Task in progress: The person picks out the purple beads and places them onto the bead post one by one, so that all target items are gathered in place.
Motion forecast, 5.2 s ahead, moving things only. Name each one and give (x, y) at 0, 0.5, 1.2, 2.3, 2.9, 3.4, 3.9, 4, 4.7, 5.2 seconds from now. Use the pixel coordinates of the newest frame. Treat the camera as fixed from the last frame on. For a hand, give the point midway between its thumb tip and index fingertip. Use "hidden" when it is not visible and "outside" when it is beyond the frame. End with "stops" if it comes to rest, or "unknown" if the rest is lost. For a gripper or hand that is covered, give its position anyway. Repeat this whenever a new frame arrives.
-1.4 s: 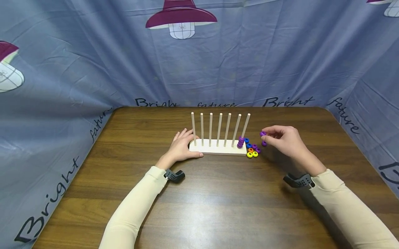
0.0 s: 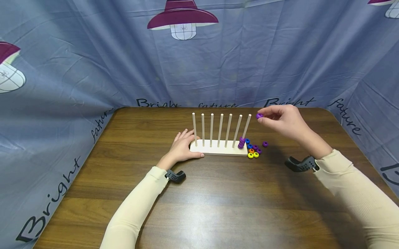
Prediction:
purple bead: (259, 116) (256, 112) (252, 111) (251, 114) (249, 116) (243, 138) stops
right hand: (262, 118) (260, 114) (255, 113) (255, 117) (255, 117) (256, 118) (257, 119) (258, 119) (264, 122) (267, 126)

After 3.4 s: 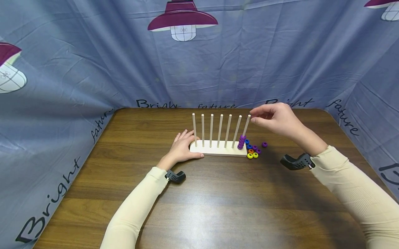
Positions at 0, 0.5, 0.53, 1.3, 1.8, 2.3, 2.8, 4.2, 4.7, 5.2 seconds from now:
right hand: (255, 118) (257, 120) (257, 120) (264, 122) (266, 126) (268, 131) (270, 137) (268, 142) stops

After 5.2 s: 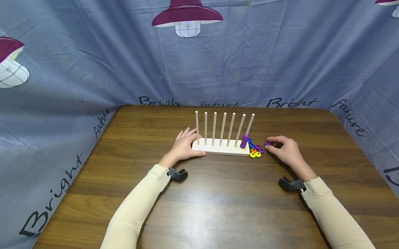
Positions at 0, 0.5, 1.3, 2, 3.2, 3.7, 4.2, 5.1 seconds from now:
purple bead: (267, 143) (267, 144) (267, 144) (267, 144) (267, 142) (266, 142) (265, 137) (264, 127)
right hand: (272, 143) (272, 144) (272, 144) (272, 144) (271, 142) (270, 142) (268, 138) (266, 127)

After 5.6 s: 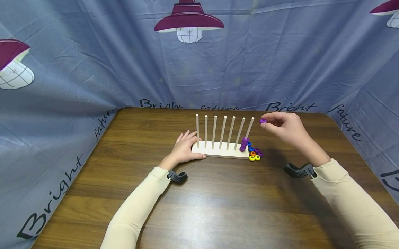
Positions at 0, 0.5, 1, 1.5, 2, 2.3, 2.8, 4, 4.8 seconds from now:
purple bead: (263, 121) (260, 117) (255, 113) (252, 114) (252, 116) (253, 117) (253, 118) (246, 138) (246, 138)
right hand: (265, 122) (262, 118) (258, 114) (256, 115) (255, 118) (256, 119) (256, 120) (259, 122) (262, 129)

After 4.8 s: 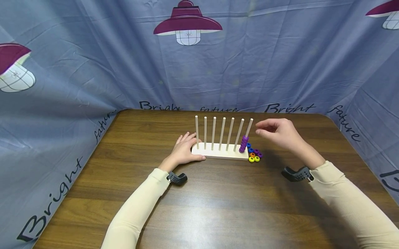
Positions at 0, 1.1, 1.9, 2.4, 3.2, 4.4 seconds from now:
right hand: (261, 130) (262, 146) (267, 150) (266, 151) (265, 154) (264, 155)

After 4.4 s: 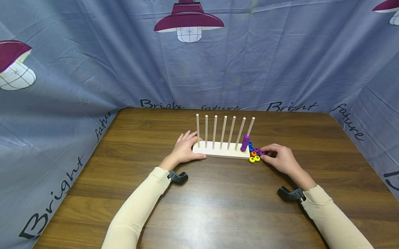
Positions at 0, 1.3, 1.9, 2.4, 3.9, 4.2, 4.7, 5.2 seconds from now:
purple bead: (262, 153) (263, 151) (263, 151) (263, 150) (266, 128) (265, 122) (261, 115) (256, 115)
right hand: (266, 154) (267, 152) (267, 152) (267, 151) (269, 129) (268, 123) (264, 117) (259, 116)

